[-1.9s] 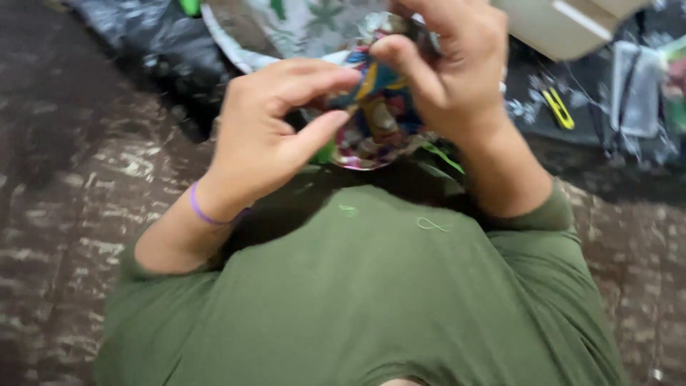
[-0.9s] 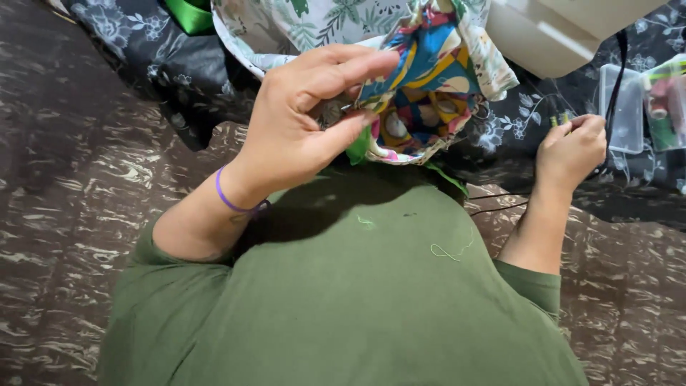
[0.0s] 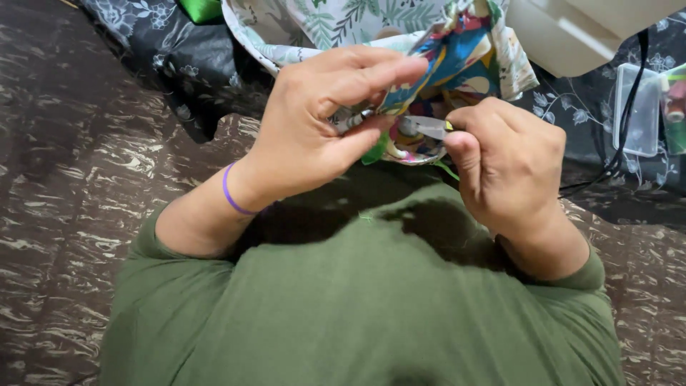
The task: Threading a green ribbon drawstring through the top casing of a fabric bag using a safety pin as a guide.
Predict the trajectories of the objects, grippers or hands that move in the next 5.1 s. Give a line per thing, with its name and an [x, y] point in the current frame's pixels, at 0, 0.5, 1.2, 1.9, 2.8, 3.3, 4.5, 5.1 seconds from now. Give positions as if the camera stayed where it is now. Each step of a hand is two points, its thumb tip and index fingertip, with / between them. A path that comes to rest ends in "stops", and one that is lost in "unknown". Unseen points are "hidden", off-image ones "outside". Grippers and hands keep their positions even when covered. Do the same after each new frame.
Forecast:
leaf-print fabric bag with colorful lining: [386, 38] [383, 38] [380, 41] [382, 41] [375, 37] [380, 36] [379, 34] [406, 46]
yellow thread snips: [435, 128] [436, 116] [433, 113] [439, 114] [427, 114] [437, 110] [610, 52] hidden
left hand: [388, 110]/[420, 66] [387, 107]/[419, 68] [388, 116]/[422, 71] [390, 115]/[428, 71] [389, 118]/[423, 70] [393, 118]/[421, 67] [388, 120]/[415, 71] [388, 121]/[388, 80]
right hand: [459, 137]/[451, 128] [445, 127]/[457, 121] [443, 119]/[449, 119] [449, 124]/[452, 114] [436, 126]/[446, 114] [444, 128]/[452, 107] [607, 62]/[596, 74] [461, 74]/[479, 10]

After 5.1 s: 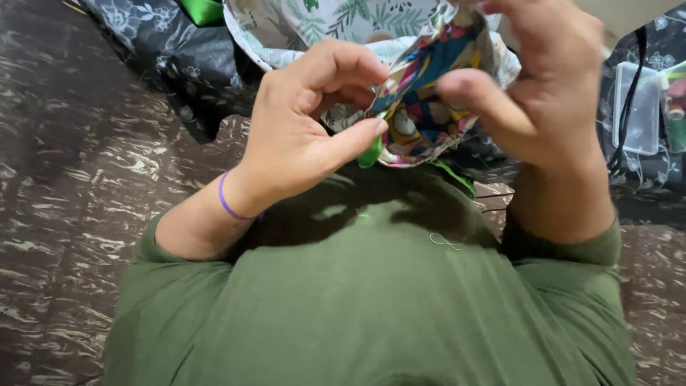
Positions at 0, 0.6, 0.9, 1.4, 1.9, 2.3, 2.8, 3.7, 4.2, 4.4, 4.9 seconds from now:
leaf-print fabric bag with colorful lining: [397, 48] [358, 52] [361, 54] [367, 53] [363, 57] [365, 59] [360, 64] [371, 65] [364, 66] [360, 69] [367, 60]
green ribbon drawstring: [370, 153] [356, 161] [355, 167] [354, 167] [346, 173] [338, 167] [346, 180] [346, 170] [357, 173] [356, 170] [363, 167]
left hand: [381, 121]/[380, 81] [383, 109]/[381, 112] [383, 109]/[378, 116] [390, 107]/[397, 100] [388, 116]/[392, 123] [389, 120]/[391, 122] [374, 127]/[370, 132] [374, 106]/[366, 118] [378, 144]/[366, 106] [370, 133]/[374, 123] [381, 115]/[372, 110]
right hand: [451, 75]/[469, 14] [392, 100]/[411, 89] [394, 105]/[411, 92] [417, 86]/[417, 66] [406, 116]/[410, 104] [408, 128]/[400, 105] [413, 107]/[406, 99] [385, 138]/[393, 107] [398, 105]/[407, 81] [396, 108]/[407, 83] [398, 98]/[414, 86]

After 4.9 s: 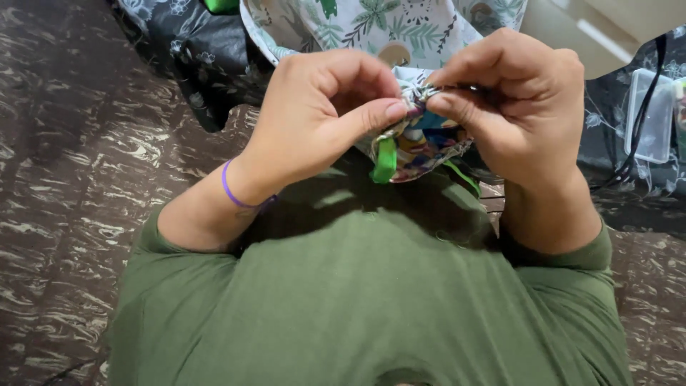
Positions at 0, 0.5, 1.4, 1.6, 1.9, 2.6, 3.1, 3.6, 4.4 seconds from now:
leaf-print fabric bag with colorful lining: [397, 51] [394, 51] [382, 56] [386, 48] [385, 50] [386, 48] [398, 27] [415, 36] [408, 56]
green ribbon drawstring: [385, 161] [387, 163] [352, 151] [369, 150] [368, 152] [385, 152] [442, 130] [391, 156] [393, 162]
left hand: [409, 109]/[398, 104] [417, 104]/[401, 102] [377, 99]/[366, 103] [395, 95]/[391, 95] [394, 94]/[388, 97] [401, 139]/[378, 84] [440, 134]/[423, 72] [387, 80]/[411, 95] [441, 136]/[428, 131]
right hand: [424, 92]/[441, 81] [419, 89]/[437, 81] [460, 66]/[458, 38] [395, 92]/[397, 75] [389, 100]/[399, 97] [405, 85]/[410, 81] [469, 59]/[470, 60] [462, 96]/[459, 92] [447, 148]/[448, 134]

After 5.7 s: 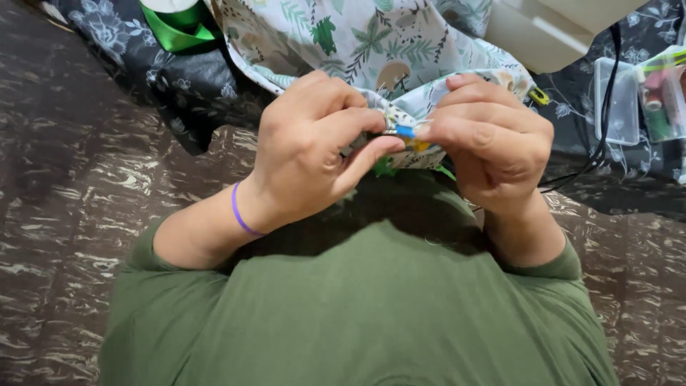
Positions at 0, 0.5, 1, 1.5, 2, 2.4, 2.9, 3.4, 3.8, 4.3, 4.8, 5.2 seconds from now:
leaf-print fabric bag with colorful lining: [370, 59] [373, 57] [381, 63] [366, 69] [365, 75] [374, 75] [376, 74] [384, 73] [385, 75] [392, 76] [392, 60] [396, 56]
green ribbon drawstring: [383, 167] [372, 167] [358, 168] [349, 179] hidden hidden hidden hidden [383, 170] [401, 170] [406, 150] [410, 145]
metal safety pin: hidden hidden hidden hidden hidden hidden hidden hidden [388, 159] [405, 157] [397, 127] [396, 108]
left hand: [400, 137]/[379, 126] [364, 117]/[330, 138] [330, 133]/[318, 157] [354, 151]/[319, 162] [322, 167]/[329, 188] [346, 169]/[320, 184] [365, 149]/[329, 174] [385, 166]/[377, 151] [375, 134]/[384, 140] [398, 141]/[400, 140] [396, 116]/[401, 115] [411, 109]/[411, 93]
right hand: [441, 123]/[421, 132] [440, 97]/[431, 90] [548, 43]/[531, 40] [527, 70]/[521, 35] [527, 52]/[533, 29] [533, 31]/[538, 2] [499, 109]/[516, 17] [406, 136]/[403, 130] [426, 149]/[412, 137] [431, 155]/[421, 147] [549, 96]/[547, 93] [527, 101]/[532, 103]

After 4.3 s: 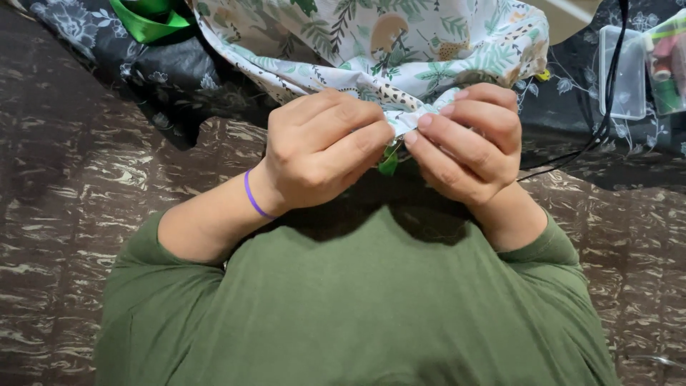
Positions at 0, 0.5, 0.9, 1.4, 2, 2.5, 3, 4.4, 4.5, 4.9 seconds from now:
leaf-print fabric bag with colorful lining: [375, 59] [375, 41] [380, 36] [379, 37] [392, 32] [391, 37] [394, 38] [389, 45] stops
yellow thread snips: [543, 74] [539, 80] [537, 83] [536, 85] [472, 141] [444, 119] [444, 118] [437, 117] stops
green ribbon drawstring: [389, 162] [394, 140] [399, 133] [403, 125] [415, 125] [411, 131] [413, 139] [409, 145] stops
metal safety pin: [392, 148] [384, 115] [383, 93] [383, 89] [402, 84] [403, 84] [414, 113] [414, 115] stops
left hand: [383, 132]/[387, 129] [382, 102]/[387, 102] [398, 94]/[398, 76] [402, 91]/[406, 69] [416, 85]/[417, 69] [415, 87]/[420, 84] [418, 97]/[426, 85] [416, 99]/[417, 86] stops
right hand: [422, 144]/[410, 135] [550, 70]/[548, 68] [527, 76]/[533, 78] [538, 97]/[541, 78] [481, 142]/[445, 141] [452, 124]/[439, 157] [454, 122]/[443, 155] [447, 117]/[431, 146] stops

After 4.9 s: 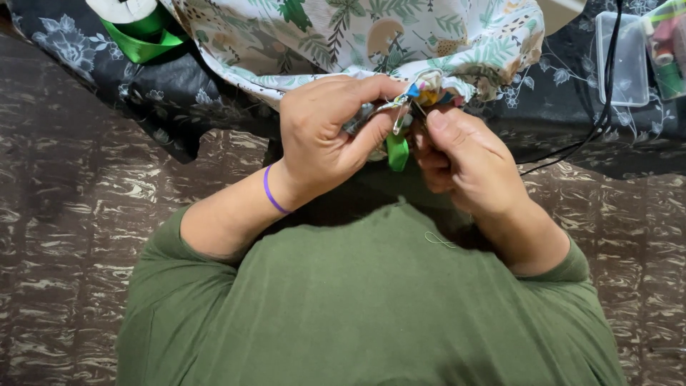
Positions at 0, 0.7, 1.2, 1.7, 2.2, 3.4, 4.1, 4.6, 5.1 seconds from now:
leaf-print fabric bag with colorful lining: [370, 51] [363, 54] [357, 57] [348, 60] [349, 67] [355, 64] [350, 62] stops
yellow thread snips: [423, 114] [426, 126] [426, 138] [421, 142] [496, 168] [434, 134] [427, 140] [433, 132] [428, 134]
green ribbon drawstring: [397, 151] [393, 156] [387, 159] [377, 165] hidden hidden hidden hidden hidden
metal safety pin: [400, 122] [399, 141] [407, 153] [395, 159] hidden hidden hidden hidden hidden
left hand: [401, 106]/[402, 89] [385, 118]/[396, 111] [371, 138]/[400, 131] [376, 142]/[393, 138] [389, 146]/[386, 134] [411, 145]/[388, 153] [408, 145]/[392, 153] [409, 144]/[391, 153] [412, 141]/[393, 151]
right hand: [435, 113]/[428, 148] [439, 129]/[429, 152] [435, 141]/[434, 167] [428, 145]/[438, 172] [494, 180]/[485, 148] [454, 124]/[516, 147] [484, 139]/[507, 173] [496, 118]/[511, 132] [495, 122]/[513, 148]

